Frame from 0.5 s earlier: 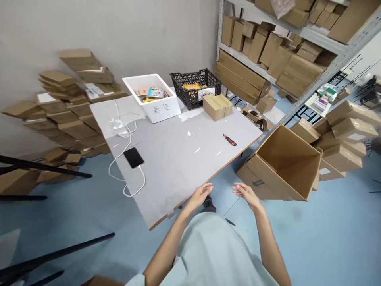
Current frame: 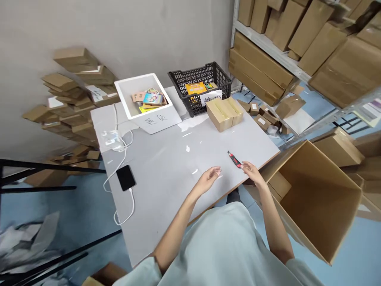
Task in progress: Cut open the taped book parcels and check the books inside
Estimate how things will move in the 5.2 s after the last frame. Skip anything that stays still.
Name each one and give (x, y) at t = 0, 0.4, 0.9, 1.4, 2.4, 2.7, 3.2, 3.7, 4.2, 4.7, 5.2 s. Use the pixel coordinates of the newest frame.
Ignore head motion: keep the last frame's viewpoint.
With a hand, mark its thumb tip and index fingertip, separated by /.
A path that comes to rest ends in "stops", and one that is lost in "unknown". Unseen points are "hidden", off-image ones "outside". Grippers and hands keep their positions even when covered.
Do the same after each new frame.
small taped cardboard parcel: (234, 110) (234, 110) (231, 109) (235, 108) (189, 197) (198, 190) (200, 184) (200, 182) (196, 182) (198, 185) (198, 182)
left hand: (221, 173)/(221, 169) (224, 140)/(220, 142) (227, 135)/(223, 136) (222, 154)/(220, 153) (178, 199)/(176, 196) (183, 207)/(179, 200) (187, 200)/(185, 195) (184, 200)/(189, 198) (182, 199)/(185, 198) (180, 198)/(184, 197) (190, 203)/(189, 197)
right hand: (239, 165)/(239, 163) (229, 123)/(237, 113) (233, 122)/(234, 114) (233, 119)/(238, 115) (209, 202)/(199, 190) (214, 197)/(216, 174) (206, 179)/(211, 175) unknown

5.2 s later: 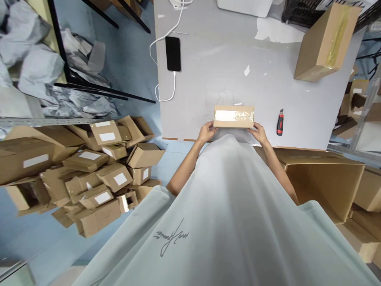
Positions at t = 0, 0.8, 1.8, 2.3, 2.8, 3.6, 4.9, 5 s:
small taped cardboard parcel: (234, 117) (233, 118) (239, 116) (247, 119) (252, 119) (233, 122) (228, 115) (233, 114)
left hand: (217, 128)/(218, 122) (212, 117)/(214, 123) (227, 122)/(227, 115) (225, 121)/(225, 118) (234, 121)/(234, 119) (218, 108)/(217, 106) (257, 113)/(257, 106) (266, 107)/(265, 99)
right hand: (247, 128)/(247, 123) (244, 126)/(245, 119) (245, 123)/(243, 116) (261, 125)/(261, 116) (264, 127)/(265, 118) (250, 113)/(255, 110) (306, 72)/(324, 71) (313, 62)/(329, 65)

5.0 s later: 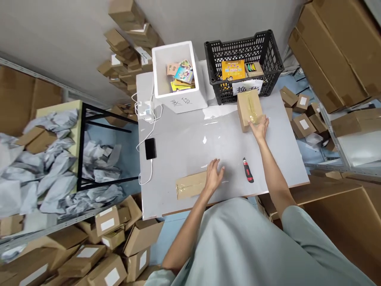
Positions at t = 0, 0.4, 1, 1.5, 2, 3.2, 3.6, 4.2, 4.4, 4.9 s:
small taped cardboard parcel: (192, 186) (189, 183) (189, 183) (201, 181) (198, 184) (186, 194) (186, 193) (188, 192) (190, 192) (197, 193)
red and black utility knife: (248, 171) (248, 171) (248, 171) (248, 171) (237, 169) (189, 191) (189, 192) (198, 185) (222, 180) (229, 184)
left hand: (223, 167)/(221, 159) (244, 130)/(240, 125) (239, 127)/(238, 118) (188, 175)/(181, 172) (185, 184)/(181, 177) (184, 199)/(187, 182) (184, 198)/(187, 182) (184, 198)/(187, 181) (183, 199)/(189, 181) (186, 197)/(191, 182)
right hand: (247, 121)/(264, 115) (250, 120)/(258, 118) (245, 112)/(244, 117) (246, 152)/(252, 148) (238, 173)/(239, 168) (187, 195)/(196, 188) (185, 195)/(197, 188) (199, 185)/(206, 184) (217, 182)/(227, 180) (227, 187)/(234, 182)

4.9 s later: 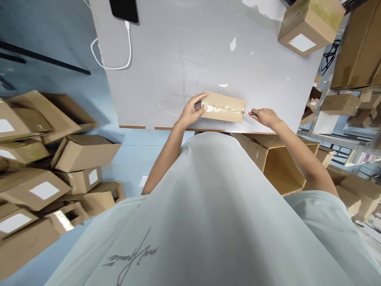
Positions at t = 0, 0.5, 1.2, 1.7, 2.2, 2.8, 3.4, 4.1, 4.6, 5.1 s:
small taped cardboard parcel: (223, 108) (222, 108) (241, 104) (245, 107) (242, 106) (242, 104) (242, 106) (249, 104) (245, 101) (245, 102)
red and black utility knife: (252, 114) (254, 113) (265, 105) (259, 109) (244, 116) (235, 115) (232, 118) (265, 115) (263, 111) (262, 111)
left hand: (209, 108)/(207, 95) (205, 107)/(198, 97) (218, 111)/(211, 103) (227, 97)/(224, 95) (229, 99)/(226, 97) (231, 98)/(228, 96) (230, 98)/(227, 98) (246, 102)/(244, 98) (248, 110)/(248, 107) (251, 112)/(248, 106)
right hand: (250, 116)/(252, 114) (250, 108)/(246, 113) (259, 105)/(252, 103) (258, 107)/(254, 102) (238, 119)/(239, 107) (234, 116)/(234, 107) (232, 119)/(230, 118) (262, 119)/(260, 111) (258, 114)/(255, 107) (258, 114)/(255, 106)

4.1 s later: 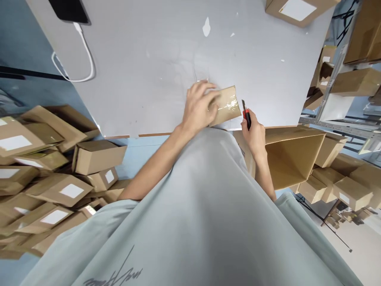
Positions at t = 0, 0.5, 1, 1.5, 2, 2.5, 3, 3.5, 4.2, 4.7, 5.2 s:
red and black utility knife: (246, 116) (241, 112) (241, 110) (241, 111) (238, 107) (242, 117) (241, 111) (238, 106) (251, 111) (240, 108) (237, 105)
left hand: (221, 102)/(221, 96) (229, 109)/(231, 104) (233, 112)/(231, 104) (235, 117)/(232, 105) (232, 109)/(234, 103) (236, 117)/(236, 103) (236, 116)/(237, 103) (237, 115)/(236, 102) (237, 119)/(234, 104) (234, 116)/(233, 103) (237, 116)/(235, 102)
right hand: (245, 120)/(244, 108) (241, 113)/(239, 103) (241, 113)/(238, 102) (241, 113)/(239, 101) (238, 112)/(239, 100) (242, 124)/(244, 113) (240, 113)/(240, 102) (238, 112)/(240, 100) (248, 116)/(247, 103) (238, 111)/(238, 99) (237, 113)/(241, 102)

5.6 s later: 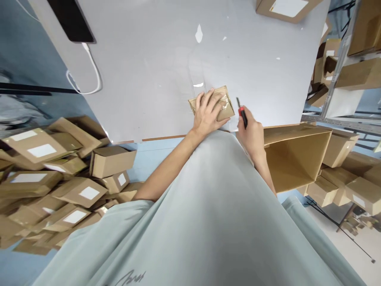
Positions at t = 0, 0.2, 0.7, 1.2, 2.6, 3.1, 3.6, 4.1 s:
small taped cardboard parcel: (214, 105) (205, 109) (199, 108) (208, 107) (208, 107) (194, 110) (224, 106) (221, 108)
red and black utility knife: (243, 114) (246, 107) (231, 104) (214, 110) (258, 102) (226, 109) (244, 98) (234, 113)
left hand: (232, 121)/(227, 103) (221, 125)/(214, 104) (190, 124)/(182, 109) (191, 119)/(188, 109) (192, 116)/(186, 104) (172, 119)/(164, 107) (206, 110)/(205, 105) (206, 102)/(205, 99)
right hand: (241, 117)/(241, 108) (238, 106)/(239, 110) (224, 107)/(227, 111) (212, 112)/(211, 108) (255, 103)/(258, 103) (217, 106)/(223, 112) (236, 104)/(239, 105) (224, 119)/(228, 105)

